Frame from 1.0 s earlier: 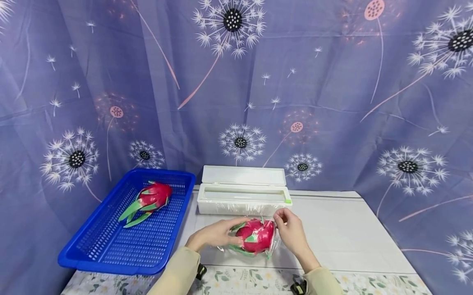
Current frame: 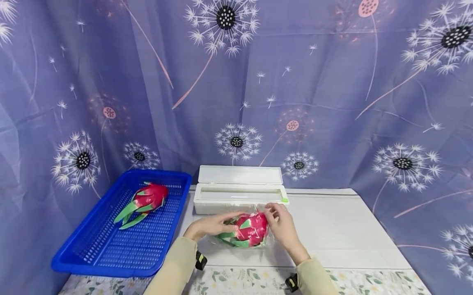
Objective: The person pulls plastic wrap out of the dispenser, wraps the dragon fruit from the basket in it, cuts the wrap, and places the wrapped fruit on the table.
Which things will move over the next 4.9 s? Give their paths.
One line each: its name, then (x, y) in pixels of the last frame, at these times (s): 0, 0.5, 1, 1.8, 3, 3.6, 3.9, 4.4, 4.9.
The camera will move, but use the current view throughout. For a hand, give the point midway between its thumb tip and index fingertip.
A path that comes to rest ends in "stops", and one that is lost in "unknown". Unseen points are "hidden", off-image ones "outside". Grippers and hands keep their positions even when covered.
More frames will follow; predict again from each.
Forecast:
red dragon fruit with green leaves: (247, 230) (245, 229) (245, 224) (245, 224) stops
left hand: (244, 220) (245, 217) (237, 210) (232, 215) (235, 215) (233, 217) (233, 217) (237, 214) (258, 216)
right hand: (265, 211) (253, 230) (251, 223) (256, 222) (261, 216) (263, 221) (269, 223) (274, 229) (274, 220)

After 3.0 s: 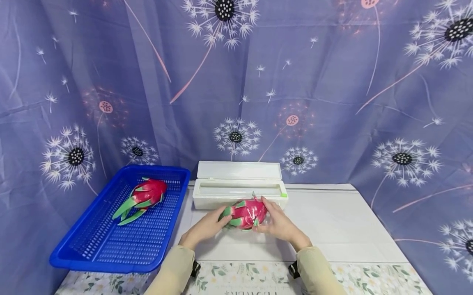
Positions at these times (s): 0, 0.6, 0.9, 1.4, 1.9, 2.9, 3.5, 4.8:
left hand: (234, 211) (232, 213) (232, 213) (236, 210) (257, 212) (257, 213) (257, 214) (264, 209)
right hand: (260, 212) (262, 216) (268, 219) (273, 225) (273, 216) (277, 218) (275, 206) unknown

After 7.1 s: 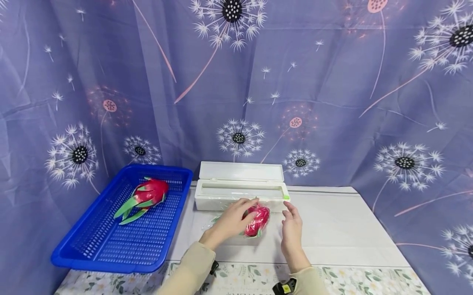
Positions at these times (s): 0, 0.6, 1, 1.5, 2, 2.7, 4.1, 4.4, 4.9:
left hand: (259, 206) (213, 211) (207, 220) (212, 216) (209, 214) (211, 226) (226, 223) stops
right hand: (286, 206) (265, 206) stops

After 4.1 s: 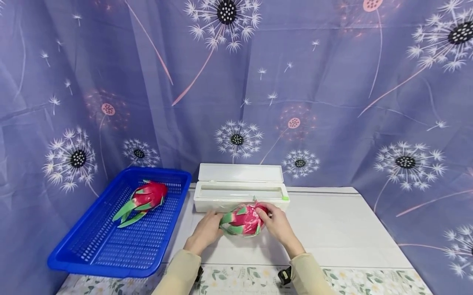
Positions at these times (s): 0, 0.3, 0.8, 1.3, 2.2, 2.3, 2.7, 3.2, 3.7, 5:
small green slide cutter: (285, 197) (285, 197) (285, 197) (285, 197) (286, 198) (286, 198) (286, 199) hidden hidden (268, 199)
left hand: (225, 225) (225, 224) (224, 224) (226, 223) (282, 193) (286, 192) (287, 196) (288, 195) (286, 200) (270, 200)
right hand: (258, 207) (259, 207) (261, 208) (286, 200) stops

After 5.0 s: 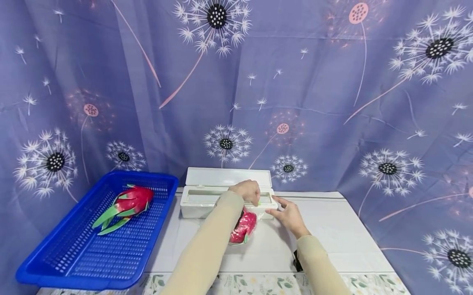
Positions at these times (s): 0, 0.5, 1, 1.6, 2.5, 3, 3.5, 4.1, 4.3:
small green slide cutter: (256, 204) (248, 204) (239, 203) (231, 202) (205, 202) (191, 201) (185, 202) hidden hidden
left hand: (258, 205) (249, 204) (239, 205) (228, 204) (205, 204) (190, 203) (184, 201) (195, 206) (196, 206)

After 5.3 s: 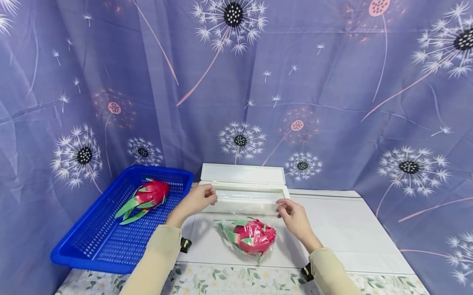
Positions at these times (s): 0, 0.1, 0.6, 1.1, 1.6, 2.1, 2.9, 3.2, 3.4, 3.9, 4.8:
red dragon fruit with green leaves: (253, 236) (253, 236) (253, 236) (253, 236) (253, 236) (262, 231) (256, 231) (255, 232) (254, 230) (259, 228) (257, 224)
clear plastic wrap sheet: (248, 225) (248, 226) (248, 229) (249, 232) (253, 233) stops
left hand: (218, 199) (218, 200) (216, 209) (223, 210) (236, 236) (244, 224) (258, 220) (258, 221) (259, 221) (263, 226) (261, 225)
right hand: (281, 207) (282, 208) (286, 215) (278, 219) (281, 218) (275, 217) (272, 218) (270, 216) (270, 219) (274, 223) (272, 231)

